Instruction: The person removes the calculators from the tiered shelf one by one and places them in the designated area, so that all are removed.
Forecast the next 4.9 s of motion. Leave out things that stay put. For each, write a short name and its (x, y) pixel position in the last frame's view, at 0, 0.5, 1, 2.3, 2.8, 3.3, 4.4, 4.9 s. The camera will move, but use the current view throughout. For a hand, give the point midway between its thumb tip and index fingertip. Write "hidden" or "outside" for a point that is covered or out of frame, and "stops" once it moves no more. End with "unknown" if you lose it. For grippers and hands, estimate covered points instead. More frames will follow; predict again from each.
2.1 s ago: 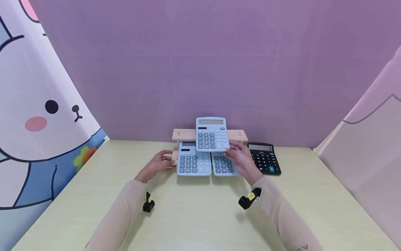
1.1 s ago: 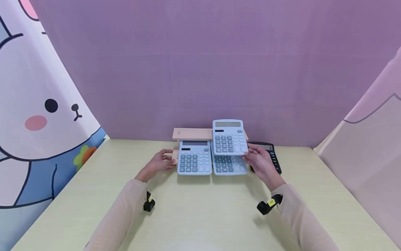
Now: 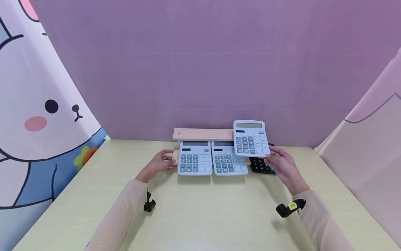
light blue calculator: (251, 139) (261, 140) (272, 143) (293, 155) (298, 157) (296, 159) stops
right hand: (266, 152) (276, 153) (287, 157) (309, 170) (313, 171) (312, 172) stops

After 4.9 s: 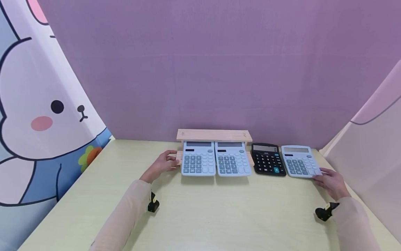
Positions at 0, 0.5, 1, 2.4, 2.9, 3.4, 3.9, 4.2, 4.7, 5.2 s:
right hand: (315, 174) (316, 174) (317, 174) (316, 172) (302, 170) (289, 171) (278, 173) (271, 174) (257, 174) (249, 171)

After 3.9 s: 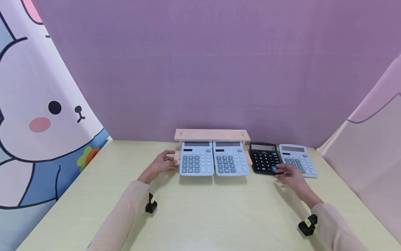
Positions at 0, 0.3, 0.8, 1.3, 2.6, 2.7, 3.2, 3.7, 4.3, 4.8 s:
light blue calculator: (230, 158) (230, 158) (230, 158) (230, 158) (230, 159) (230, 159) (230, 159) (232, 160) (237, 159) (244, 161)
right hand: (276, 172) (268, 173) (255, 173) (247, 170) (246, 169) (246, 169) (246, 170) (248, 171) (253, 171) (261, 174)

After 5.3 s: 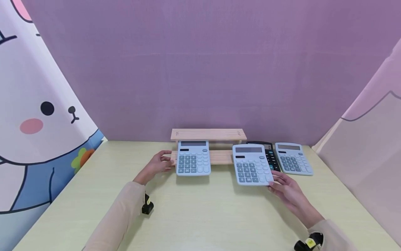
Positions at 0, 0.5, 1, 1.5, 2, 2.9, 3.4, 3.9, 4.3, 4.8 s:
light blue calculator: (252, 165) (264, 169) (270, 174) (273, 180) stops
right hand: (269, 177) (281, 183) (289, 189) (292, 193) (290, 194) (292, 196) stops

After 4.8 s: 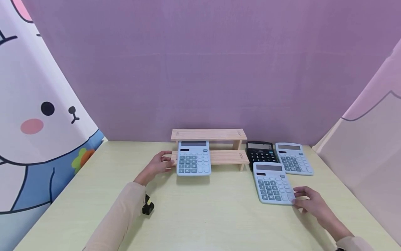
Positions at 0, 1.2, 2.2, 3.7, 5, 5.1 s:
right hand: (294, 196) (268, 186) (235, 178) (208, 170) stops

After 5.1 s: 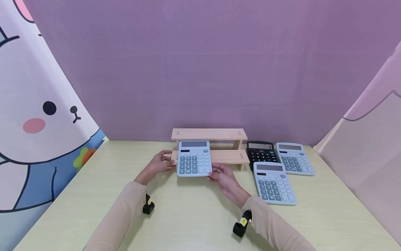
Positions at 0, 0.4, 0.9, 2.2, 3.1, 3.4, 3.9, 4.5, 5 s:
light blue calculator: (194, 159) (195, 159) (198, 160) (219, 161) (240, 165) (249, 166) (261, 169) (275, 168) (286, 170)
right hand: (208, 170) (209, 171) (212, 172) (234, 174) (258, 179) (265, 181) (280, 184) (296, 184) (308, 186)

